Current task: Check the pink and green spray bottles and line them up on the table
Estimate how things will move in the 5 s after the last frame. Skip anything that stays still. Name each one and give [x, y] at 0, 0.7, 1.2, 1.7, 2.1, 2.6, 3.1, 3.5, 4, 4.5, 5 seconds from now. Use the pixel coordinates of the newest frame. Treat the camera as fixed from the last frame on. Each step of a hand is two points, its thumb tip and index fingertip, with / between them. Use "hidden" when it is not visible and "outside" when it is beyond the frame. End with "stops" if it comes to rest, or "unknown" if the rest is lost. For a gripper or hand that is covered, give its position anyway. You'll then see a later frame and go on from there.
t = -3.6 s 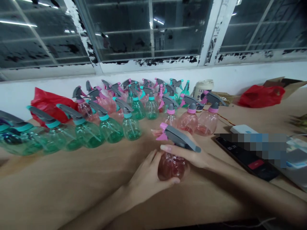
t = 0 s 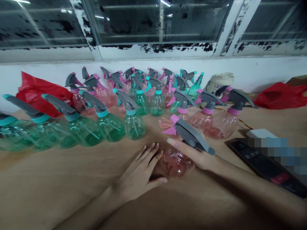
pink spray bottle: [180, 157] [181, 156] [180, 155] [179, 155] [181, 155] [181, 154] [180, 155] [181, 155] [181, 156] [182, 156] [168, 139]
left hand: [167, 182]/[162, 153] [167, 182]/[162, 153] [168, 182]/[163, 153] [167, 181]/[163, 153] [167, 182]/[162, 153] [167, 181]/[163, 153] [167, 182]/[163, 154] [167, 181]/[163, 153] [166, 180]/[163, 153] [167, 180]/[163, 154] [160, 179]/[155, 156]
right hand: [168, 142]/[169, 139] [169, 136]/[168, 140] [168, 140]/[166, 126] [168, 140]/[167, 135] [168, 137]/[169, 137] [169, 142]/[165, 121] [169, 142]/[165, 127] [168, 139]/[168, 136] [169, 158]/[166, 126] [182, 176]/[185, 132] [167, 148]/[174, 129]

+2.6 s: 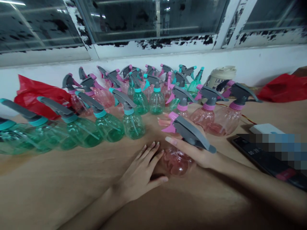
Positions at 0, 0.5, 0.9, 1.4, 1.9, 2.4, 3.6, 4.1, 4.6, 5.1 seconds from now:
pink spray bottle: [180, 154] [180, 154] [181, 155] [181, 156] [183, 156] [167, 139] [156, 118] stops
pink spray bottle: [181, 113] [181, 113] [181, 113] [181, 113] [181, 113] [181, 113] [181, 113] [181, 116] [187, 128] [200, 179]
left hand: [168, 181]/[163, 152] [168, 181]/[163, 152] [168, 181]/[163, 152] [168, 179]/[164, 152] [168, 179]/[164, 153] [161, 178]/[156, 155] [156, 174]/[156, 156] [163, 153]/[164, 139] [170, 157]/[169, 142] [198, 197]/[185, 158]
right hand: [168, 142]/[163, 120] [168, 141]/[163, 126] [166, 138]/[167, 135] [168, 158]/[164, 125] [183, 176]/[185, 131] [167, 147]/[174, 127] [187, 123]/[190, 119] [174, 119]/[186, 107] [179, 133]/[190, 120] [192, 186]/[193, 147]

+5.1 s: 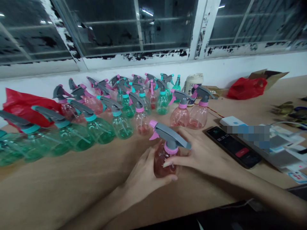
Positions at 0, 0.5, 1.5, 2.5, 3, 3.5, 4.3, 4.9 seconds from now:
pink spray bottle: [167, 157] [169, 154] [157, 135] stops
left hand: [175, 177]/[165, 149] [175, 177]/[166, 143] [164, 173]/[159, 146] [162, 169]/[159, 146] [162, 169]/[159, 146] unknown
right hand: [164, 163]/[167, 137] [162, 139]/[155, 133] [157, 128]/[154, 127] [156, 131]/[152, 128] [157, 128]/[159, 135] [157, 131]/[162, 131] [156, 131]/[160, 132] [158, 130]/[160, 130]

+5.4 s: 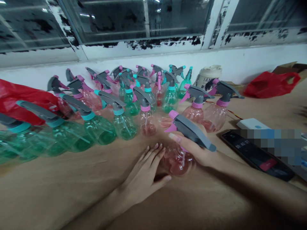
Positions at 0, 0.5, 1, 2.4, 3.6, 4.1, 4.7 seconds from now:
pink spray bottle: [181, 153] [181, 154] [181, 153] [184, 152] [183, 152] [172, 123] [170, 116]
left hand: [169, 177]/[167, 152] [170, 177]/[166, 153] [170, 177]/[167, 152] [169, 178]/[166, 152] [167, 173]/[161, 152] [165, 170]/[159, 152] [164, 170]/[158, 151]
right hand: [170, 137]/[175, 139] [169, 138]/[168, 136] [170, 137]/[168, 134] [172, 134]/[172, 134] [180, 169]/[190, 139] [167, 129]/[176, 115] [164, 123]/[173, 106]

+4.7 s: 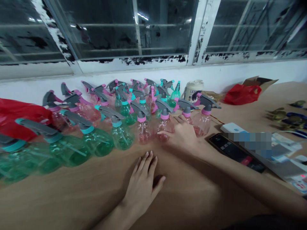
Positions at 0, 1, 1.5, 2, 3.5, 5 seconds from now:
pink spray bottle: [185, 119] [187, 126] [184, 165] [196, 176] [187, 154] [174, 150]
left hand: [162, 177]/[156, 159] [161, 171]/[160, 151] [186, 181]/[173, 149] [201, 197]/[188, 159] [167, 177]/[165, 156] [164, 174]/[160, 158]
right hand: [159, 132]/[167, 116] [184, 127]/[190, 118] [184, 175]/[193, 158] [191, 177]/[176, 136] [181, 141]/[181, 146] [164, 142]/[160, 135]

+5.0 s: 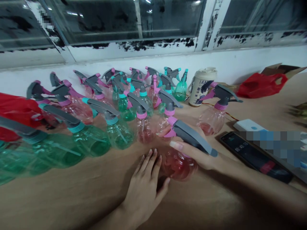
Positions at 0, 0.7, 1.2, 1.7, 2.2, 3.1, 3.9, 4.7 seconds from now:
right hand: [170, 147]/[164, 137] [173, 146]/[167, 142] [172, 145]/[168, 138] [171, 144]/[169, 142] [172, 143]/[175, 147] [173, 146]/[168, 141] [172, 147]/[167, 140] [172, 146]/[171, 144]

